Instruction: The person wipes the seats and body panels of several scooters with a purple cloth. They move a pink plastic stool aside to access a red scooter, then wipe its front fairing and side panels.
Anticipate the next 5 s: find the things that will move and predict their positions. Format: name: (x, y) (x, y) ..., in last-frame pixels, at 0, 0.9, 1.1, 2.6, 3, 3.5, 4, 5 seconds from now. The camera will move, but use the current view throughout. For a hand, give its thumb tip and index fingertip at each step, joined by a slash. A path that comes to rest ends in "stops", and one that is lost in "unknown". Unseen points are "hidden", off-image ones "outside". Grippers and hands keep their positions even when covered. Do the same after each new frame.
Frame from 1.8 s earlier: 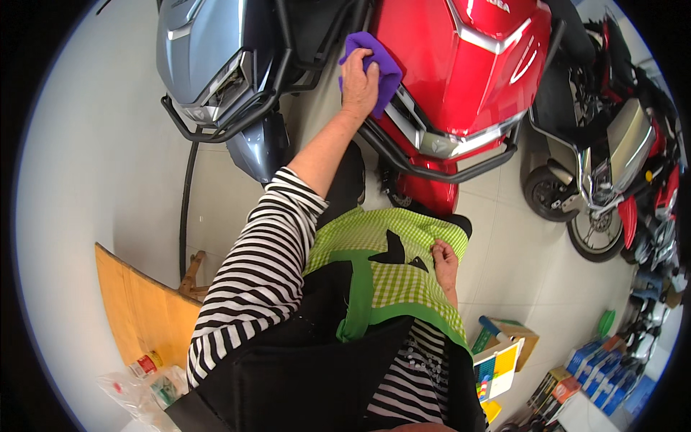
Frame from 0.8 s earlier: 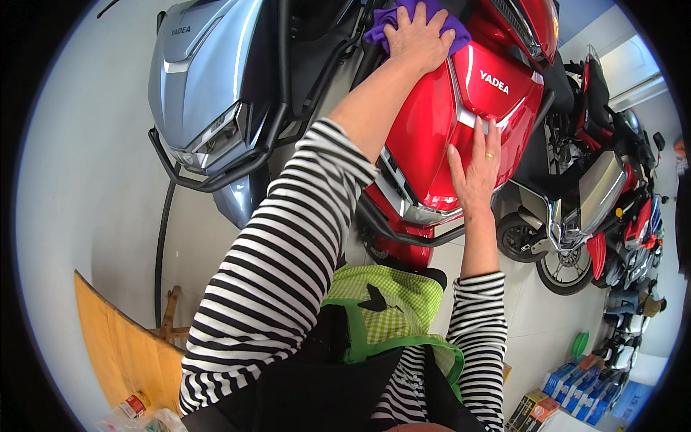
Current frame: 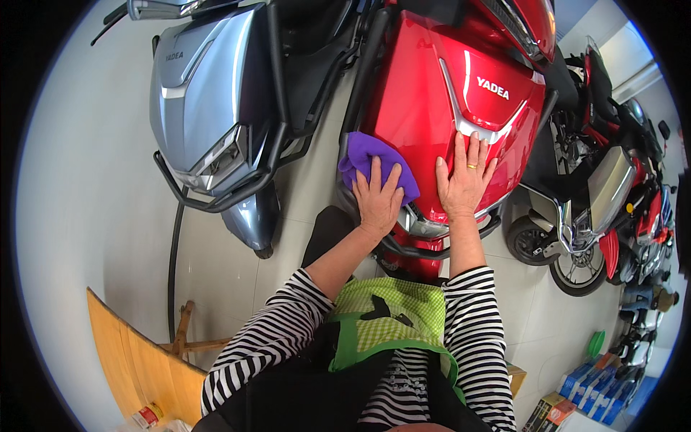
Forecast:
purple cloth: (377, 167) (458, 58) (454, 105) (380, 164) (422, 104) (422, 157) (470, 119) (470, 167)
left hand: (400, 188)/(398, 164) (494, 86)/(504, 73) (477, 146)/(490, 132) (400, 191)/(405, 168) (449, 125)/(456, 98) (430, 184)/(448, 163) (471, 148)/(494, 130) (479, 190)/(497, 173)
right hand: (439, 159)/(459, 133) (454, 168)/(481, 146) (455, 167)/(484, 147) (452, 162)/(484, 143) (431, 240)/(451, 223) (398, 298)/(405, 283) (402, 288)/(403, 276) (420, 292)/(417, 281)

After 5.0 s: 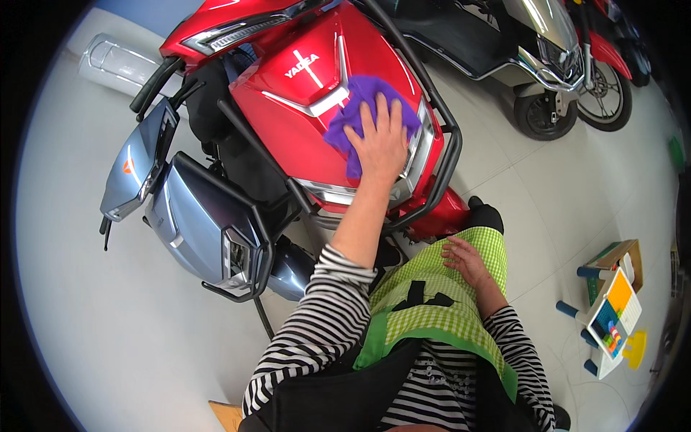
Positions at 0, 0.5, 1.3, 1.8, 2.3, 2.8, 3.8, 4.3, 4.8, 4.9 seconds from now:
purple cloth: (371, 121) (370, 157) (361, 156) (325, 149) (252, 88) (304, 45) (268, 127) (349, 188) (352, 195) (335, 193)
left hand: (402, 127)/(395, 102) (382, 156)/(385, 141) (389, 176)/(385, 158) (351, 166)/(348, 145) (271, 75)/(251, 68) (335, 26)/(317, 24) (290, 121)/(267, 110) (375, 200)/(370, 180) (356, 213)/(352, 195) (332, 207)/(324, 191)
right hand: (453, 247)/(448, 238) (450, 248)/(446, 240) (449, 247)/(445, 240) (454, 249)/(449, 240) (449, 247)/(445, 240) (447, 245)/(442, 239) (441, 239)/(438, 234) (443, 244)/(439, 237) (465, 257)/(462, 246) (468, 258)/(466, 248)

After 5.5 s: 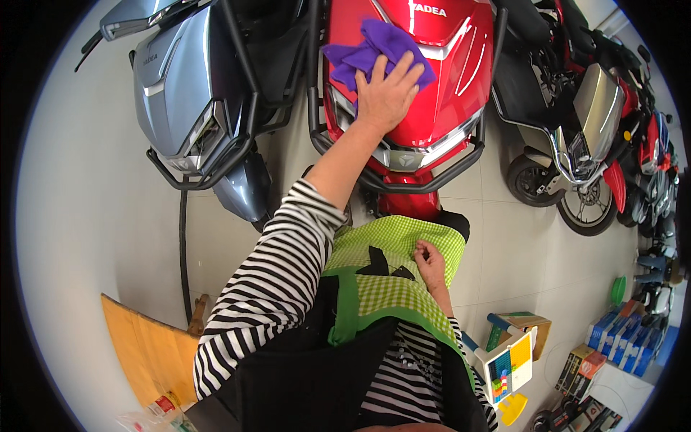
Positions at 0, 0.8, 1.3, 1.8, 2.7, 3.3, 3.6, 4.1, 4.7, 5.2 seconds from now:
purple cloth: (378, 62) (377, 157) (309, 109) (357, 149) (419, 213) (442, 160) (435, 150) (473, 125) (422, 158) (473, 68)
left hand: (414, 89)/(419, 69) (374, 183)/(389, 178) (318, 131)/(330, 127) (372, 175)/(377, 174) (407, 191)/(414, 180) (377, 42)/(369, 19) (377, 53)/(369, 27) stops
right hand: (415, 252)/(418, 243) (412, 254)/(416, 243) (412, 253)/(414, 242) (409, 251)/(411, 240) (445, 221)/(432, 209) (427, 178)/(447, 163) (412, 160)/(434, 147) (460, 126)/(476, 121) (396, 171)/(420, 156) (445, 58)/(463, 44)

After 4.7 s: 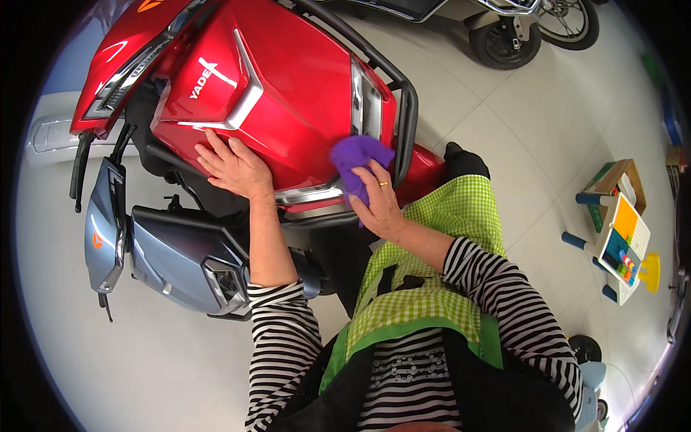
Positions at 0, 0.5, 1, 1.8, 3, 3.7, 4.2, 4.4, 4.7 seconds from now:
purple cloth: (361, 164) (300, 49) (361, 63) (267, 90) (249, 81) (247, 4) (230, 76) (242, 36) (278, 5)
left hand: (233, 138)/(206, 131) (236, 138)/(210, 132) (237, 138)/(211, 131) (239, 142)/(215, 134) (246, 139)/(223, 130) (247, 142)/(223, 133) unknown
right hand: (353, 197)/(355, 166) (272, 76)/(267, 46) (355, 60)/(368, 44) (255, 132)/(234, 123) (259, 102)/(231, 93) (233, 8)/outside (227, 116)/(199, 102) (229, 68)/(213, 39) (268, 20)/outside

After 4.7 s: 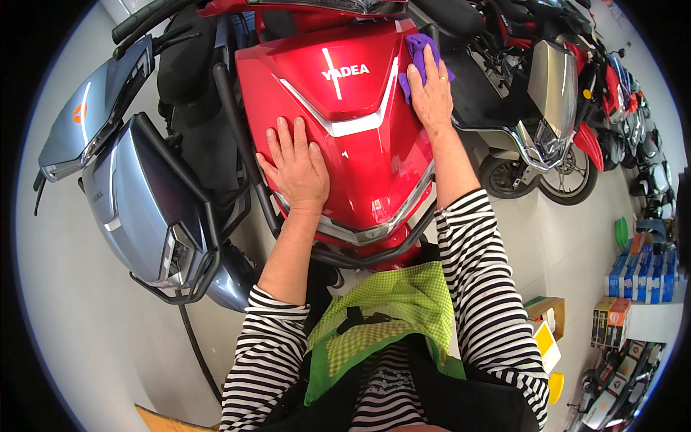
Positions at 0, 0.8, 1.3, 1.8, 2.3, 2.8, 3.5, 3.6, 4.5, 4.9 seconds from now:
purple cloth: (423, 65) (410, 179) (410, 181) (410, 181) (409, 181) (409, 182) (384, 123) (390, 116) (368, 151) (372, 155)
right hand: (409, 69)/(427, 49) (375, 196)/(397, 170) stops

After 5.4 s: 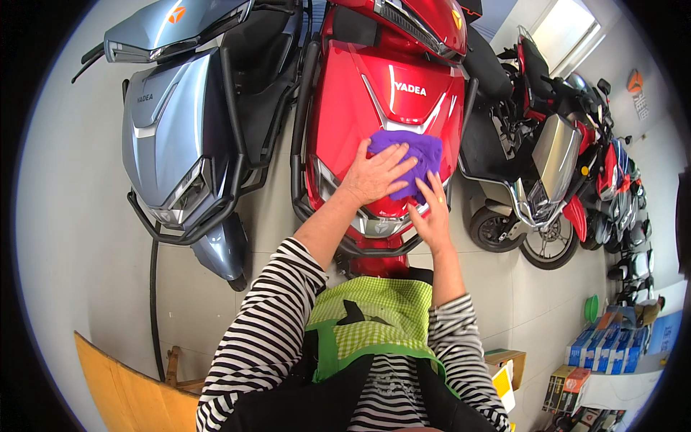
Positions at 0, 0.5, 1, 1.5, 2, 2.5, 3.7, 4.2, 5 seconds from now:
purple cloth: (406, 161) (348, 52) (342, 99) (364, 188) (351, 53) (438, 81) (393, 137) (412, 135) (417, 136)
left hand: (405, 182)/(414, 157) (353, 51)/(358, 34) (336, 119)/(347, 91) (370, 214)/(387, 195) (372, 56)/(369, 40) (456, 92)/(455, 83) (405, 153)/(412, 139) (427, 142)/(435, 133) (431, 148)/(430, 127)
right hand: (411, 209)/(418, 184) (397, 323)/(395, 317) (393, 313)/(393, 307) stops

